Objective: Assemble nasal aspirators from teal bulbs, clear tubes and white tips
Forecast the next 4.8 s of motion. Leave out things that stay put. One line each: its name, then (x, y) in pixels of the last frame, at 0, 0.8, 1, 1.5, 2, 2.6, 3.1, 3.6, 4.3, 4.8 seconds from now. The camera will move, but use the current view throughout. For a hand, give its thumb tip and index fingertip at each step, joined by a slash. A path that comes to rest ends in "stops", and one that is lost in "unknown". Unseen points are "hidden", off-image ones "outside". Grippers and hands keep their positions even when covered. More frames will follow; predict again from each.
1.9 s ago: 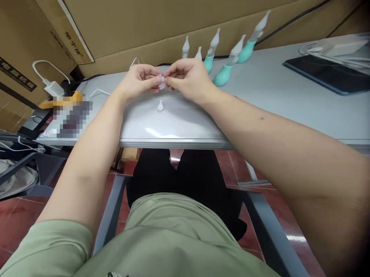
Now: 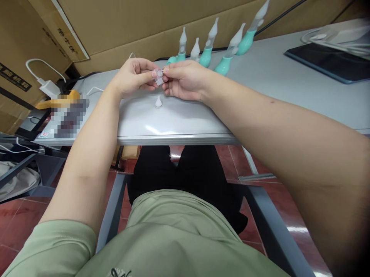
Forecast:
clear plastic tube: (159, 78) (155, 87) (155, 87) hidden hidden (155, 89) stops
white nozzle tip: (158, 102) (158, 102) (158, 102) (160, 85) (164, 75) (161, 71) (160, 77) (161, 80) (161, 79) (162, 87)
left hand: (157, 76)/(159, 76) (154, 92)/(154, 85) (157, 89)/(156, 80) (160, 79)/(162, 75) (164, 85)/(166, 77) (165, 78)/(163, 73) (160, 81)/(162, 81) (158, 86)/(159, 85) (166, 86)/(161, 83) (170, 91)/(162, 92)
right hand: (151, 71)/(164, 76) (163, 92)/(164, 88) (155, 86)/(160, 85) (153, 86)/(160, 77) (150, 74)/(164, 72) (150, 73)/(164, 66) (152, 78)/(163, 74) (154, 89)/(163, 77) (148, 87)/(164, 78) (153, 92)/(165, 87)

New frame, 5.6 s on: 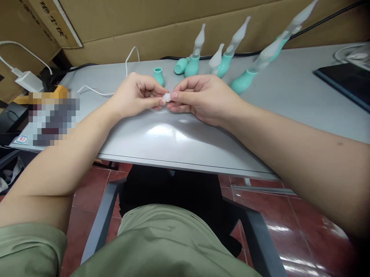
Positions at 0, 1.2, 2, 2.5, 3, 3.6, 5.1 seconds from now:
white nozzle tip: (167, 98) (153, 111) stops
teal bulb: hidden (205, 85) (197, 83) (190, 79) (187, 82) (189, 66) hidden
clear plastic tube: hidden (211, 72) (209, 65) (208, 63) (205, 69) (217, 55) (193, 88)
white nozzle tip: (216, 58) (216, 58) (224, 46) (228, 48) (225, 55) (244, 36) (206, 78)
left hand: (175, 108)/(166, 97) (150, 117)/(155, 114) (188, 71)/(183, 59) (190, 88)/(188, 89) unknown
right hand: (157, 99)/(174, 96) (170, 114)/(160, 115) (191, 71)/(210, 62) (192, 67)/(207, 64) (196, 69)/(200, 69) (211, 44)/(218, 50) (184, 89)/(197, 80)

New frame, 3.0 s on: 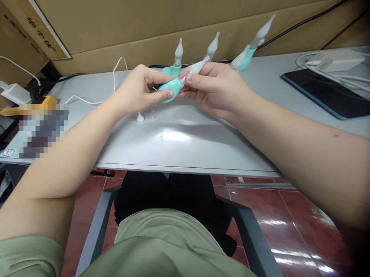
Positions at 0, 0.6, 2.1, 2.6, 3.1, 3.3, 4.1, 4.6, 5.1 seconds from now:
teal bulb: (170, 90) (170, 76) hidden (167, 86) stops
clear plastic tube: (184, 78) (193, 67) (175, 96) (173, 99) (164, 83) (164, 87) (169, 94) stops
white nozzle tip: (196, 68) (209, 53) (183, 87) (179, 92) (181, 97) (169, 116) stops
right hand: (175, 79)/(180, 78) (185, 59)/(195, 62) (166, 97)/(178, 88) (166, 96)/(177, 90) (168, 101)/(176, 96) (166, 121)/(166, 114) (161, 92)/(176, 97) (158, 95)/(178, 97) (160, 95)/(178, 94)

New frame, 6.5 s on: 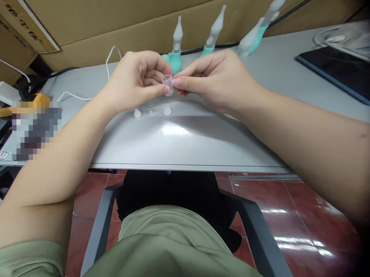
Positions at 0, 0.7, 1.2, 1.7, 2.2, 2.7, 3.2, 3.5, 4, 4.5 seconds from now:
clear plastic tube: (168, 85) (165, 86) (166, 96) (166, 97) (165, 103) stops
white nozzle tip: (168, 110) (168, 110) (168, 110) (168, 110) (168, 108) (172, 86) (171, 75) (172, 79) (176, 85) (170, 81)
left hand: (176, 93)/(170, 79) (170, 96)/(167, 84) (163, 102)/(165, 96) (163, 102)/(165, 99) (158, 106)/(169, 91) (181, 97)/(178, 87) (222, 88)/(228, 60) (224, 100)/(237, 60) (188, 97)/(175, 90) (185, 99)/(169, 89)
right hand: (159, 88)/(174, 83) (166, 88)/(178, 86) (177, 101)/(172, 104) (176, 97)/(165, 98) (169, 104)/(167, 106) (164, 93)/(176, 84) (165, 82)/(171, 77) (162, 83)/(173, 78) (165, 101)/(178, 85) (166, 85)/(170, 82)

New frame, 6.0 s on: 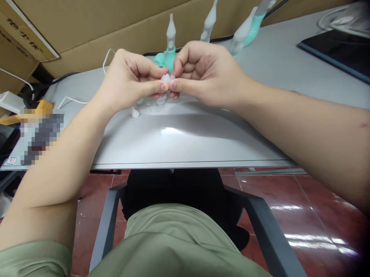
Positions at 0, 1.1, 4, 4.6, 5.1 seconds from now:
white nozzle tip: (166, 79) (161, 89) (161, 112) stops
teal bulb: hidden hidden (163, 83) (162, 85) (154, 70)
clear plastic tube: hidden hidden (183, 70) (183, 70) (203, 31)
white nozzle tip: (244, 29) (244, 29) (204, 53) (201, 56) (221, 14)
left hand: (181, 94)/(171, 85) (163, 97)/(166, 98) (183, 85)/(165, 88) (178, 81)/(164, 93) (170, 65)/(171, 70)
right hand: (150, 94)/(175, 76) (180, 95)/(171, 95) (172, 80)/(174, 67) (168, 72)/(174, 68) (191, 49)/(203, 29)

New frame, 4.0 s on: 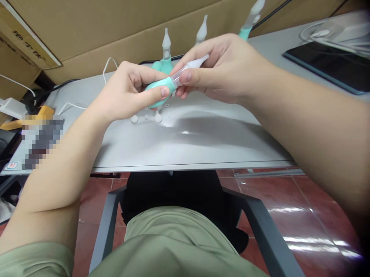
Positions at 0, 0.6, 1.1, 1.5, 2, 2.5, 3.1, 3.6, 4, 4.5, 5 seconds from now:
teal bulb: (160, 91) (159, 92) (152, 80) (157, 70) (177, 81) (190, 79) hidden hidden hidden (191, 79) (191, 79)
clear plastic tube: (179, 78) (179, 79) (195, 46) (205, 79) (200, 86) (207, 84) (179, 82) (164, 88) (163, 85) (161, 81) (166, 82)
white nozzle tip: (195, 65) (193, 68) (207, 37) (212, 46) (203, 63) (208, 67) (193, 60) (176, 78) (177, 80) (191, 110) (194, 112)
left hand: (178, 93)/(162, 95) (173, 90)/(161, 99) (166, 77)/(167, 80) (168, 66)/(171, 53) (177, 79)/(174, 64) (167, 87)/(166, 72) (184, 96)/(180, 83) (177, 94)/(168, 94) unknown
right hand: (168, 89)/(170, 77) (164, 82)/(170, 78) (183, 64)/(193, 46) (180, 66)/(180, 49) (166, 90)/(176, 77) (185, 85)/(188, 76) (163, 61)/(180, 69) (159, 85)/(173, 81) (163, 82)/(178, 81) (189, 113)/(188, 111) (166, 84)/(174, 82)

